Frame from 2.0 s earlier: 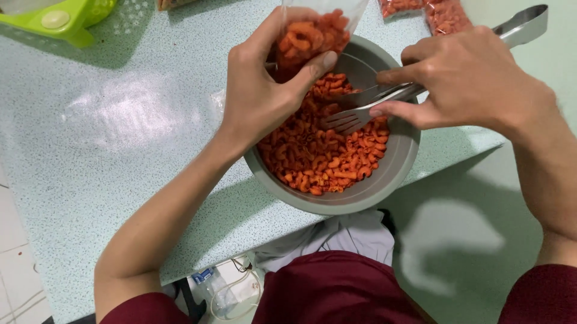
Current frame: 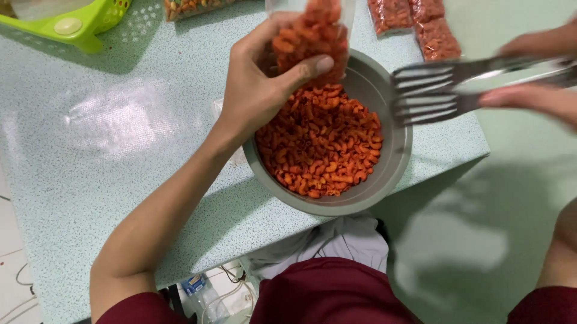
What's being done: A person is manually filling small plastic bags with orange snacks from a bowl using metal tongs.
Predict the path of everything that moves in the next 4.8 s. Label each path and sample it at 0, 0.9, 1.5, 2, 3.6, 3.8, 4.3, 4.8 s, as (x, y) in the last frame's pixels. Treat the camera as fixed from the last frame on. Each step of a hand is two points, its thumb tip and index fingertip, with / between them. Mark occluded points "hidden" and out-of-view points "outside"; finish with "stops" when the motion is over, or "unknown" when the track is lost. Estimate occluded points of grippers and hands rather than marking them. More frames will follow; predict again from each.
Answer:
metal tongs: (500, 81) (384, 94) stops
small clear bag of orange snacks: (311, 38) (352, 24) (330, 31) (356, 38) (341, 44) (343, 39) (335, 43) (322, 64)
left hand: (331, 64)/(320, 26) (350, 99)/outside (340, 83)/(330, 31) (322, 39)/(315, 43) (345, 98)/(341, 51) (342, 92)/(336, 50) (343, 90)/(334, 40) (310, 35)/(315, 45)
right hand: (479, 100)/(491, 83) outside (345, 13)/(361, 2) (355, 14)/(364, 24) (370, 51)/outside outside (383, 37)/(375, 11) (334, 50)/(330, 41)

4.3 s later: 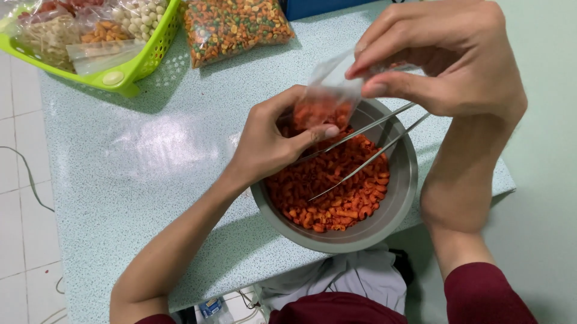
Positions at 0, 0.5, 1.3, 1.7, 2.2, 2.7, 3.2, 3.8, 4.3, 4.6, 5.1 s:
metal tongs: (379, 138) (379, 138) (379, 138) (379, 138) (379, 138) (379, 138) (413, 121) (376, 107) (510, 78) (508, 45) (483, 51)
small clear bag of orange snacks: (326, 97) (315, 115) (320, 93) (325, 90) (333, 102) (320, 83) (300, 74) (304, 75) (330, 90) (332, 101) (335, 113)
left hand: (337, 136)/(330, 91) (300, 95)/(308, 99) (329, 142)/(286, 39) (334, 125)/(318, 97) (333, 132)/(325, 95) (328, 123)/(315, 89) (318, 100)/(299, 72) (318, 101)/(299, 69) (332, 125)/(320, 89) (332, 134)/(326, 97) (325, 133)/(329, 99)
right hand: (365, 96)/(358, 73) (327, 101)/(322, 95) (353, 60)/(355, 68) (345, 91)/(352, 69) (349, 67)/(350, 42) (416, 134)/(415, 74) (386, 146)/(375, 110) (338, 131)/(346, 109) (499, 84)/(497, 64) (530, 51)/(523, 28) (509, 63)/(466, 61)

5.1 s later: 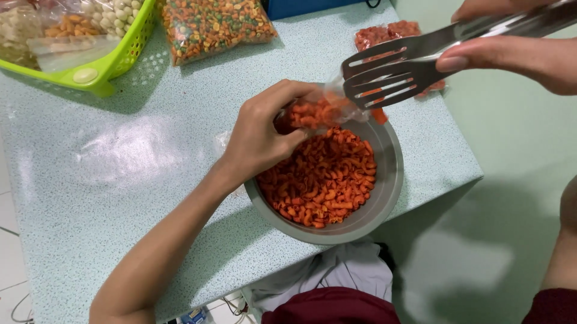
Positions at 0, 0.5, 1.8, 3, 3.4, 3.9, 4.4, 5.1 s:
metal tongs: (455, 50) (493, 14) (381, 124) stops
small clear bag of orange snacks: (325, 108) (300, 76) (320, 78) (323, 91) (316, 75) (317, 81) (331, 81) (333, 91)
left hand: (315, 128)/(320, 93) (314, 113)/(309, 76) (326, 126)/(309, 64) (298, 101)/(293, 90) (321, 117)/(308, 76) (304, 97)/(297, 59) (333, 130)/(312, 68) (319, 119)/(313, 86)
right hand: (479, 60)/(440, 60) (475, 78)/(465, 64) (325, 56)/(342, 57) (324, 81)/(334, 73) (337, 85)/(337, 48) (322, 81)/(328, 64) (333, 67)/(343, 57) (375, 72)/(367, 33)

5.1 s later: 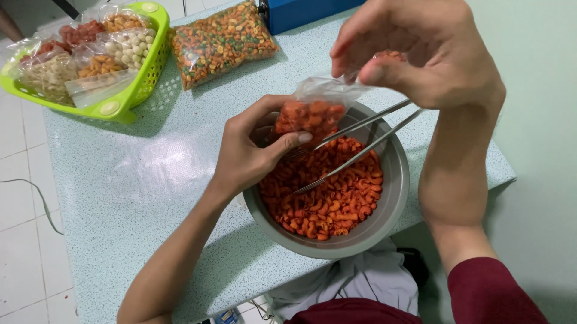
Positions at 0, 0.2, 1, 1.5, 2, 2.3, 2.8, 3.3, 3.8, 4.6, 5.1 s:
small clear bag of orange snacks: (316, 110) (317, 113) (316, 106) (311, 129) (291, 135) (292, 132) (291, 130) (290, 135) (285, 138) (285, 138) (282, 134)
left hand: (308, 136)/(301, 104) (307, 136)/(303, 105) (306, 133)/(301, 103) (281, 125)/(277, 100) (284, 119)/(283, 116) (276, 119)/(278, 109) (273, 117)/(275, 111) (274, 114)/(272, 93) (275, 119)/(279, 107) (268, 114)/(276, 105) (277, 116)/(271, 97)
right hand: (350, 90)/(338, 52) (338, 79)/(343, 56) (342, 77)/(340, 52) (307, 101)/(321, 89) (302, 119)/(314, 113) (295, 108)/(303, 97) (302, 105)/(307, 77) (296, 114)/(294, 105) (311, 119)/(311, 91) (296, 129)/(286, 129) (303, 115)/(295, 118)

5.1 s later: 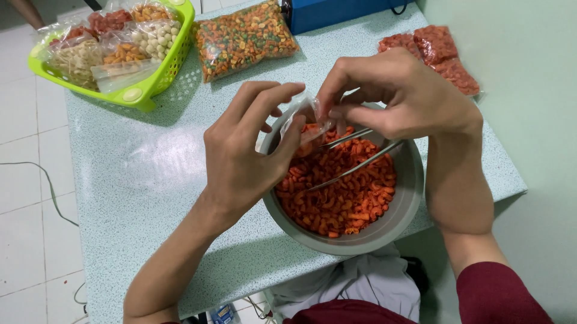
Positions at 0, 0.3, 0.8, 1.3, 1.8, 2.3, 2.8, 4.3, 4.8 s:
small clear bag of orange snacks: (307, 131) (310, 137) (317, 133) (320, 130) (313, 125) (310, 117) (327, 123) (316, 118) (335, 122)
left hand: (302, 113)/(301, 94) (301, 114)/(305, 111) (308, 123)/(310, 115) (307, 142)/(312, 137) (308, 124)/(287, 130) (290, 99)/(294, 99) (303, 114)/(304, 116) (324, 149)/(286, 64) (341, 174)/(339, 119)
right hand: (328, 113)/(321, 115) (312, 125)/(312, 112) (322, 114)/(323, 100) (321, 107)/(326, 107) (327, 102)/(324, 71) (321, 96)/(320, 62) (325, 88)/(336, 59) (332, 85)/(340, 105) (371, 77)/(386, 68)

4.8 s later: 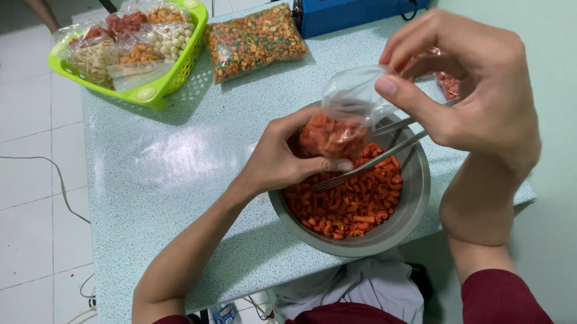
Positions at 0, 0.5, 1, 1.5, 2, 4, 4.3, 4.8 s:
small clear bag of orange snacks: (343, 121) (348, 136) (336, 109) (343, 140) (332, 149) (346, 133) (347, 136) (345, 143)
left hand: (347, 172)/(347, 119) (347, 176)/(348, 129) (349, 168)/(331, 94) (352, 175)/(336, 86) (350, 166)/(356, 135) (342, 141)/(346, 140) (344, 140)/(352, 136) (346, 147)/(347, 142)
right hand: (379, 77)/(394, 69) (357, 98)/(355, 86) (344, 81)/(362, 79) (353, 120)/(354, 115) (339, 134)/(341, 127) (402, 82)/(403, 22) (349, 77)/(373, 33) (342, 84)/(358, 74)

